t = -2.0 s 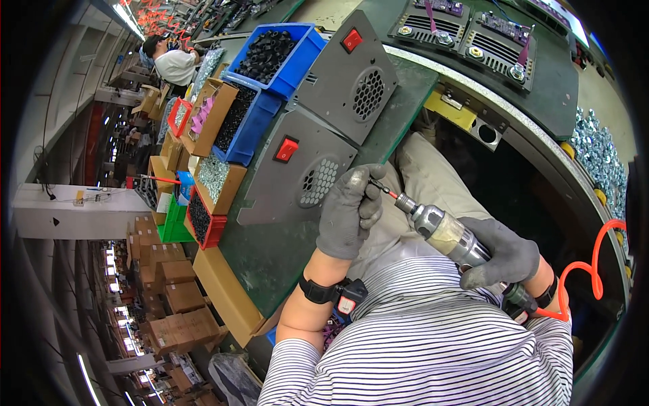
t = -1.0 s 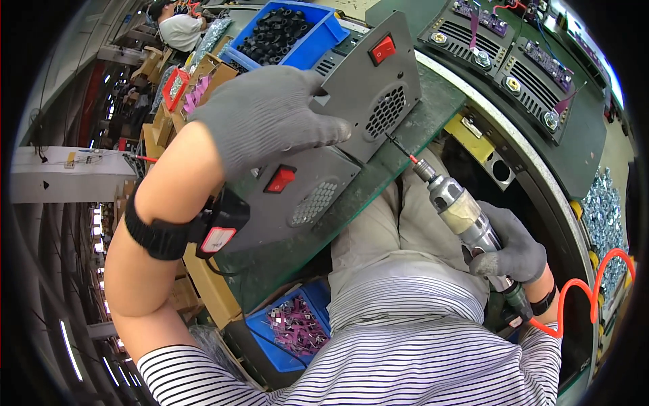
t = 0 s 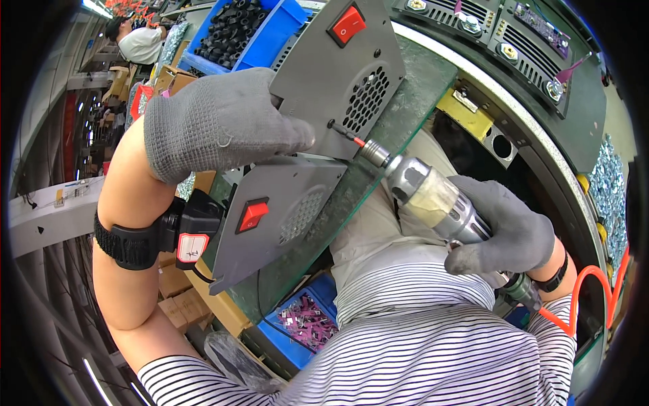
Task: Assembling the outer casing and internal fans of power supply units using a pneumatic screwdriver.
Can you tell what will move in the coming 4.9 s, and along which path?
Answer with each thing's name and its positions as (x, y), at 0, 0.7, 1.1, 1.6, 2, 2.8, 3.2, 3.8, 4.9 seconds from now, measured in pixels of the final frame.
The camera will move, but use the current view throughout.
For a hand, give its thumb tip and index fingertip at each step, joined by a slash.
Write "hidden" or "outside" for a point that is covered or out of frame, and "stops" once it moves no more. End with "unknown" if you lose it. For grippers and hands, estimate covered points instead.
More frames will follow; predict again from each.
pneumatic screwdriver: (441, 208) (453, 253) (445, 278) (441, 288) (450, 279) (462, 228) (447, 208) (447, 208) (474, 280)
left hand: (282, 143)/(301, 133) (340, 226)/(361, 222) (340, 217)/(355, 203) (322, 220)/(345, 241) (345, 204)/(355, 234) (389, 264)/(390, 249) (295, 123)/(264, 101) (295, 134)/(306, 110) (368, 195)/(397, 200)
right hand: (451, 275)/(434, 205) (452, 305)/(445, 245) (445, 330)/(439, 274) (446, 340)/(431, 284) (458, 331)/(442, 274) (465, 273)/(458, 221) (450, 253)/(440, 199) (450, 252)/(441, 200) (468, 335)/(467, 264)

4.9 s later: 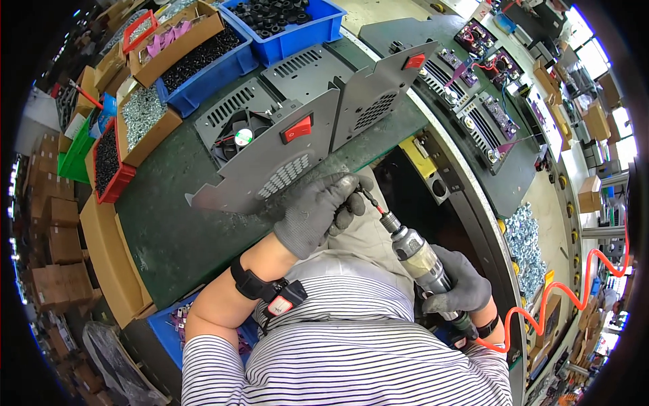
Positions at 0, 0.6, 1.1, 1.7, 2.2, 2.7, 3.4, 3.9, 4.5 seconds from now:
pneumatic screwdriver: (424, 266) (430, 264) (441, 202) (432, 178) (431, 222) (413, 245) (390, 281) (389, 285) (398, 240)
left hand: (351, 177)/(368, 191) (380, 173)/(379, 195) (402, 234)/(365, 206) (342, 105)/(359, 106) (388, 216)/(369, 211) (305, 203)/(325, 197) (297, 207)/(320, 207) (303, 211)/(318, 214) (266, 215)/(256, 203)
right hand: (423, 313)/(414, 257) (432, 310)/(419, 255) (436, 232)/(429, 194) (433, 202)/(422, 167) (434, 251)/(419, 217) (414, 286)/(403, 240) (394, 328)/(380, 275) (391, 330)/(374, 276) (395, 287)/(387, 235)

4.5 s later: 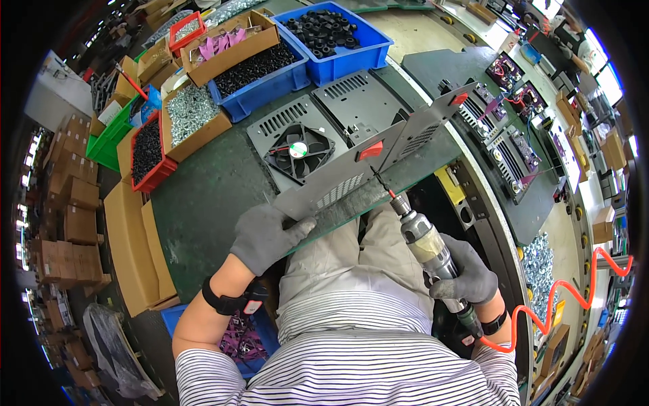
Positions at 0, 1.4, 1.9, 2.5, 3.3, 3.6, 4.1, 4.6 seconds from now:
pneumatic screwdriver: (433, 256) (455, 248) (462, 252) (449, 236) (400, 278) (385, 281) (377, 287) (389, 290)
gray metal casing with red switch: (327, 175) (351, 179) (351, 179) (356, 178) (324, 160) (334, 159) stops
black cooling fan: (298, 151) (343, 194) (365, 178) (363, 182) hidden hidden hidden hidden
left hand: (313, 225)/(302, 213) (340, 161)/(332, 178) (356, 149)/(353, 166) (360, 154)/(362, 170) (257, 179)/(265, 169) (264, 204)/(276, 213) (291, 215)/(290, 242) (322, 247)/(310, 248)
right hand: (428, 297)/(422, 252) (450, 279)/(440, 241) (464, 281)/(451, 239) (446, 279)/(437, 230) (403, 318)/(391, 275) (388, 318)/(373, 276) (387, 329)/(365, 283) (400, 333)/(378, 285)

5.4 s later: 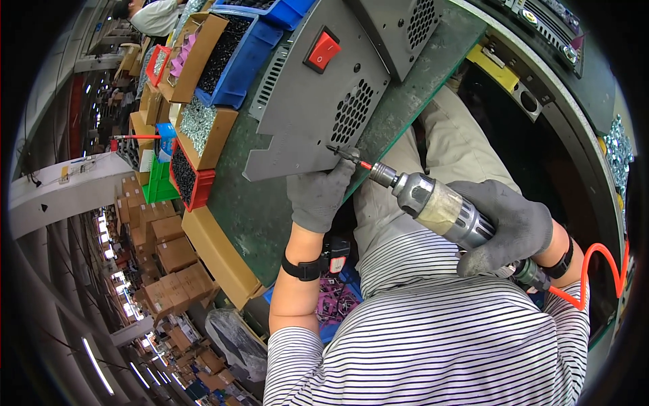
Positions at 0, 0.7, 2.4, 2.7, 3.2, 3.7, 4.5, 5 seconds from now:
pneumatic screwdriver: (448, 215) (429, 211) (436, 229) (453, 210) (437, 199) (448, 209) (443, 208) (443, 213)
left hand: (356, 159)/(342, 145) (354, 162)/(345, 155) (327, 178)/(345, 178) (335, 182)/(339, 179) (316, 161)/(310, 150) (275, 163)/(277, 147) (281, 182)/(273, 172) (290, 178)/(292, 165)
right hand: (462, 276)/(437, 213) (440, 285)/(420, 213) (448, 280)/(427, 223) (459, 261)/(445, 212) (442, 240)/(431, 201) (452, 252)/(440, 205) (453, 253)/(438, 205) (453, 261)/(436, 210)

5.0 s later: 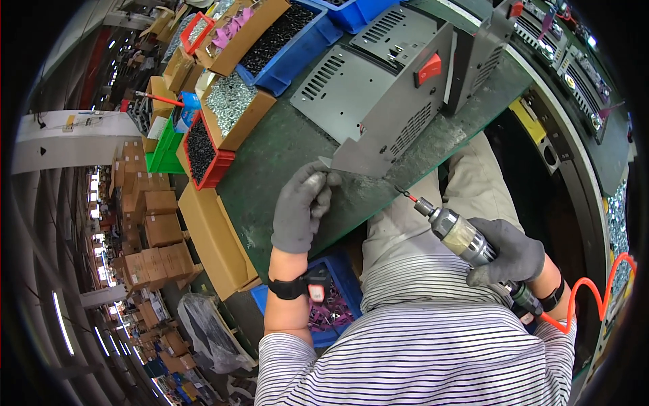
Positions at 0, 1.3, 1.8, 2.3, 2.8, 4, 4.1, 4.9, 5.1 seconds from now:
pneumatic screwdriver: (467, 242) (501, 226) (509, 182) (506, 167) (513, 180) (573, 185) (574, 183) (573, 148) (579, 149)
gray metal casing with red switch: (385, 107) (385, 107) (386, 104) (387, 107) (373, 82) (373, 82) (373, 82) (399, 105) (358, 110)
left hand: (325, 179)/(328, 166) (409, 214)/(398, 198) (398, 168)/(388, 149) (391, 171)/(384, 149) (341, 137)/(348, 106) (288, 119)/(275, 88) (282, 137)/(273, 106) (380, 159)/(339, 133) (291, 152)/(284, 122)
right hand: (469, 286)/(459, 238) (492, 275)/(482, 230) (500, 234)/(489, 192) (502, 223)/(487, 184) (510, 234)/(504, 198) (566, 181)/(563, 190) (564, 166)/(558, 176) (582, 144)/(575, 138) (570, 182)/(566, 171)

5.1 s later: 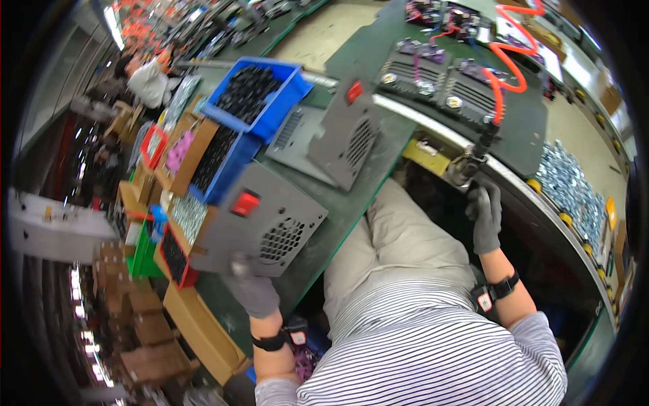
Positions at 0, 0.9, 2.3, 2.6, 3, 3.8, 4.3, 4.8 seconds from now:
gray metal casing with red switch: (337, 137) (354, 134) (321, 161) (307, 161) stops
gray metal casing with red switch: (262, 223) (186, 305) (231, 267) (244, 265) (229, 268) (211, 284) (208, 309) (199, 295)
vented front panel with purple circuit board: (477, 93) (477, 93) (477, 93) (477, 93) (476, 97) (565, 65) (234, 200) (247, 205)
left hand: (230, 258)/(226, 235) (238, 305)/(217, 287) (246, 275)/(227, 283) (243, 275)/(227, 279) (247, 275)/(228, 276) (245, 285)/(226, 273) (243, 309)/(224, 302) (241, 304)/(222, 296)
right hand: (482, 190)/(477, 182) (398, 100)/(387, 94) (254, 200)/(232, 165) (464, 173)/(460, 137) (500, 114)/(505, 118) (584, 158)/(573, 140) (237, 194)/(214, 177) (243, 225)/(220, 181)

